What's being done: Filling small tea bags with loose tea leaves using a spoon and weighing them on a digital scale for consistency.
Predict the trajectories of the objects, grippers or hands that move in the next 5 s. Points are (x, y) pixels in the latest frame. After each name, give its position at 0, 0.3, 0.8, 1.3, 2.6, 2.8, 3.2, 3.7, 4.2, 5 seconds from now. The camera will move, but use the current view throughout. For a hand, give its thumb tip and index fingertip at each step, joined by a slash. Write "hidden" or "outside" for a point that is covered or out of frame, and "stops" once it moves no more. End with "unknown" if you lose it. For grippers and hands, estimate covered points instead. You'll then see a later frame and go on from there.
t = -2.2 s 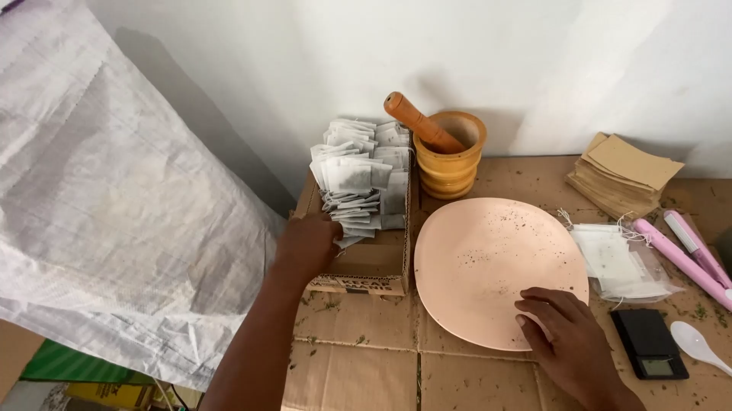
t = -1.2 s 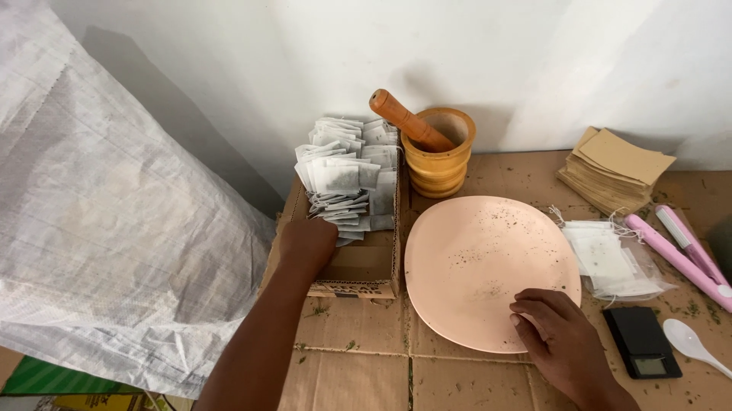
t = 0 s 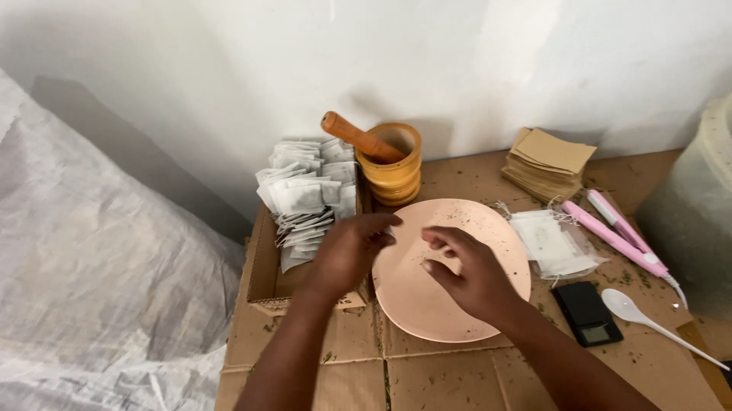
white filled tea bag: hidden (421, 246) (435, 269) (444, 273) (441, 275) (440, 275) (431, 268) stops
white plastic spoon: (652, 324) (652, 324) (652, 324) (652, 324) (652, 324) (646, 321) (581, 277) (467, 280) stops
black digital pocket scale: (587, 314) (587, 314) (587, 314) (587, 314) (587, 314) (587, 314) (587, 314) (583, 306) (579, 298) (561, 273)
left hand: (394, 240)/(402, 224) (427, 244)/(438, 227) (431, 260)/(425, 238) (444, 271)/(431, 250) (432, 272)/(430, 256) (431, 272)/(426, 255) (420, 266)/(415, 251) stops
right hand: (426, 263)/(424, 234) (422, 259)/(421, 245) (444, 262)/(443, 253) (449, 266)/(447, 249) (622, 286)/(617, 275) (654, 334)/(646, 323) (580, 294)/(577, 287) (520, 282)/(512, 265) (567, 316)/(584, 287) (558, 289)/(562, 254)

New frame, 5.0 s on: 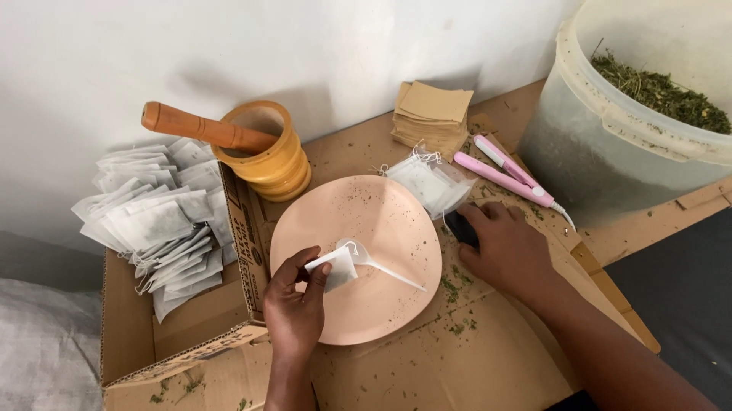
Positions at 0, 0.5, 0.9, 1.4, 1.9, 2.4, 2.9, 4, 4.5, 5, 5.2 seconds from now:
black digital pocket scale: (464, 229) (471, 235) (475, 237) (480, 240) (469, 234) (500, 228) (489, 231) (487, 243) stops
right hand: (464, 247)/(462, 210) (466, 252)/(470, 219) (470, 247)/(474, 217) (523, 263)/(501, 241) (466, 247)/(466, 207) (503, 239)/(517, 198) (480, 242)/(480, 203) (524, 241)/(506, 242) (532, 253)/(501, 257) (533, 240)/(511, 230) (531, 238)/(513, 229)

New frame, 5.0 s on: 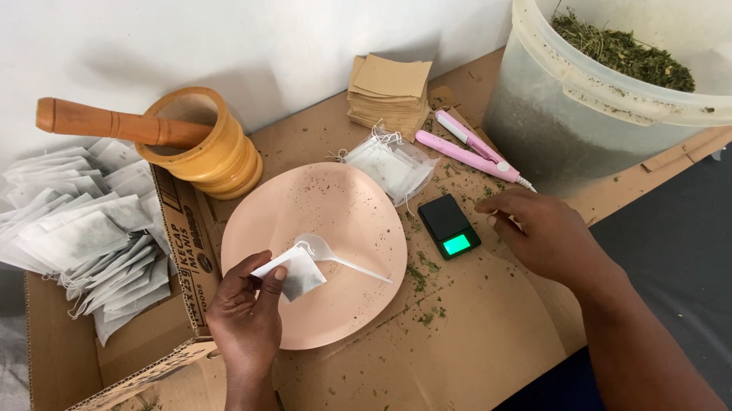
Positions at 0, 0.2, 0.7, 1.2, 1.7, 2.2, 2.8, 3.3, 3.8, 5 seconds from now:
white filled tea bag: (297, 273) (297, 273) (303, 272) (319, 274) (345, 293) (459, 193) (447, 205) stops
clear plastic pack of empty tea bags: (390, 164) (390, 164) (390, 164) (390, 164) (390, 164) (390, 164) (390, 164) (390, 164) (390, 164) (350, 143)
left hand: (279, 270)/(267, 256) (280, 269)/(267, 254) (283, 272)/(269, 254) (298, 276)/(293, 273) (338, 304)/(310, 269) (302, 276)/(285, 249) (303, 274)/(293, 254) (299, 275)/(288, 255) (300, 275)/(291, 256) (293, 274)/(286, 256)
right hand: (500, 218)/(479, 208) (499, 216)/(480, 207) (482, 214)/(470, 198) (395, 273)/(379, 258) (361, 293)/(352, 287) (474, 192)/(473, 195) (473, 197)/(472, 174) (483, 190)/(482, 173) (467, 171)/(459, 157) (377, 142)/(376, 119)

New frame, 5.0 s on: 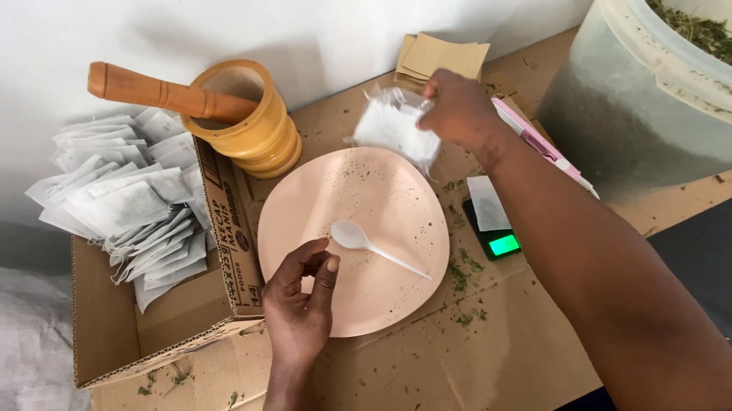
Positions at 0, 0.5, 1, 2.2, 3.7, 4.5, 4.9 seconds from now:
white filled tea bag: (489, 204) (489, 204) (489, 204) (488, 184) (328, 259) (330, 264) (336, 258)
white plastic spoon: (376, 249) (376, 249) (376, 249) (376, 249) (398, 197) (381, 228) (377, 240)
clear plastic pack of empty tea bags: (397, 128) (366, 118) stops
left hand: (333, 262)/(326, 243) (333, 261)/(325, 241) (335, 260)/(327, 241) (343, 263)/(336, 243) (309, 249)/(311, 244) (312, 251)/(316, 240) (311, 255)/(313, 230)
right hand: (424, 129)/(425, 104) (393, 107)/(405, 97) (523, 168)/(525, 164) (509, 184)/(513, 165) (414, 209)/(411, 198) (405, 227)/(388, 222) (399, 237)/(385, 232)

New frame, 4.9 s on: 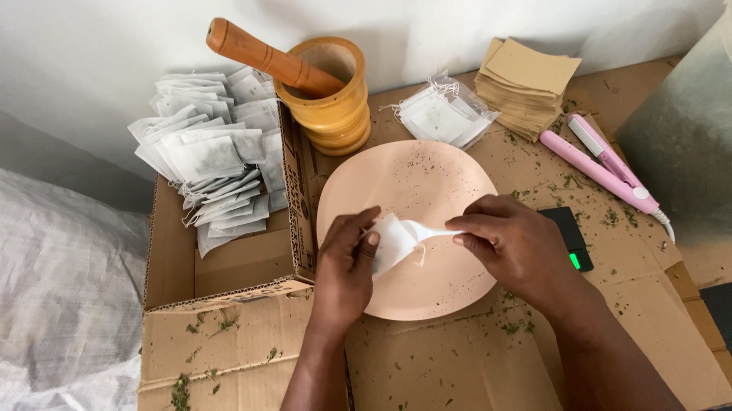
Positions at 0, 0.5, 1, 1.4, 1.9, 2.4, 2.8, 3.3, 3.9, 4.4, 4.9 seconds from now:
white filled tea bag: (389, 243) (384, 220) (393, 217) (395, 225) (398, 230) (399, 229) (394, 226) (391, 227) (388, 225) (385, 222) (382, 221)
white plastic spoon: (436, 233) (443, 216) (453, 206) (445, 215) (444, 220) (446, 217) (448, 216) (445, 217) (444, 216) (446, 211) (452, 208)
left hand: (371, 234)/(377, 211) (369, 231)/(352, 209) (367, 232)/(361, 206) (369, 233)/(365, 207) (366, 235)/(365, 209) (368, 235)/(365, 209) (363, 232)/(361, 206) (385, 240)/(375, 211) (382, 238)/(369, 209) (379, 238)/(364, 208) (375, 235)/(361, 206)
right hand: (459, 234)/(446, 226) (469, 228)/(464, 209) (497, 199)/(484, 198) (489, 200)/(474, 205) (489, 198)/(472, 206) (491, 195)/(476, 205) (497, 193)/(481, 202) (493, 195)/(479, 204) (494, 193)/(481, 201) (500, 189)/(485, 198) (502, 187)/(486, 195)

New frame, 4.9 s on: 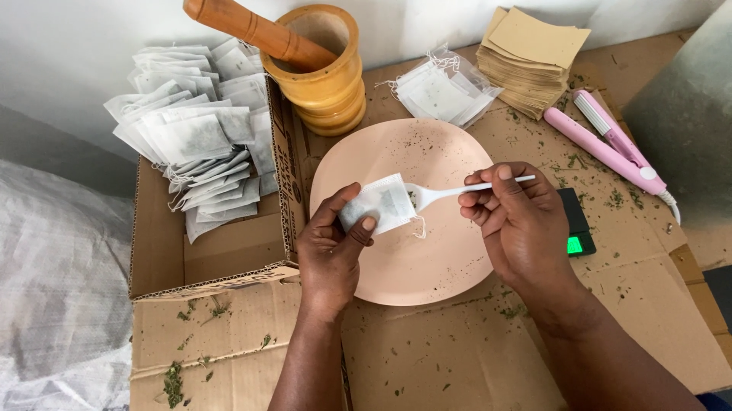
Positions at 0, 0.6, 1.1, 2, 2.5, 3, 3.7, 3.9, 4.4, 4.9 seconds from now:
white filled tea bag: (377, 205) (370, 201) (356, 197) (353, 200) (358, 205) (363, 215) (423, 230) (423, 234) (525, 165) (574, 194)
white plastic spoon: (452, 191) (457, 185) (455, 186) (446, 190) (452, 183) (445, 204) stops
left hand: (371, 220)/(356, 190) (362, 216)/(344, 185) (351, 214)/(326, 181) (342, 211)/(331, 186) (344, 211)/(335, 194) (338, 209)/(340, 210) (413, 230)/(423, 221) (408, 231)/(418, 225) (401, 231)/(402, 210) (400, 228)/(399, 211)
right hand: (505, 168)/(488, 178) (518, 162)/(500, 172) (509, 163)/(496, 172) (474, 183)/(467, 187) (467, 185)/(476, 181) (463, 196)/(467, 188) (434, 217)/(428, 216) (435, 220)/(428, 217) (557, 152)/(553, 136) (602, 180)/(595, 174)

